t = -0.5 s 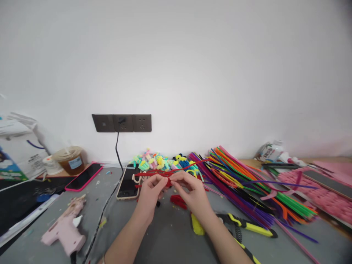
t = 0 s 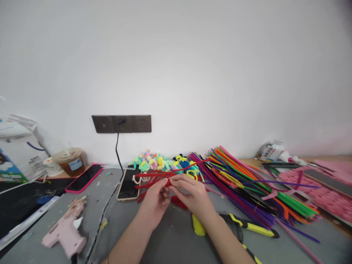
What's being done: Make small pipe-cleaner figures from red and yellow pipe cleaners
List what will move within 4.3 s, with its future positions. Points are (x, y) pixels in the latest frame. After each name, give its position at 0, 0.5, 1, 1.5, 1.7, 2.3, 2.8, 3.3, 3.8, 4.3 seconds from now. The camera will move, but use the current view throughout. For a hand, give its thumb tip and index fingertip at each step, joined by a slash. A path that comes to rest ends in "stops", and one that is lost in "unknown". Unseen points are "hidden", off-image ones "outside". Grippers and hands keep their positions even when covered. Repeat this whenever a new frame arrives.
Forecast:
small red pipe-cleaner piece: (168, 183) (172, 182) (174, 184) (174, 181) (174, 181) (176, 182) (175, 182) (176, 183) (174, 182) (176, 179)
left hand: (169, 178)/(166, 184) (172, 179)/(168, 190) (174, 179)/(170, 189) (174, 180)/(171, 185) (174, 180)/(171, 185) (177, 183)/(175, 186) (179, 183)/(174, 188) (180, 186)/(175, 194) (180, 188)/(175, 188) (178, 184)/(170, 181)
right hand: (172, 186)/(169, 189) (176, 178)/(176, 185) (175, 177)/(176, 184) (177, 176)/(177, 183) (176, 177)/(177, 183) (178, 177)/(179, 184) (176, 178)/(178, 183) (177, 179)/(178, 185) (177, 180)/(178, 184) (178, 177)/(180, 181)

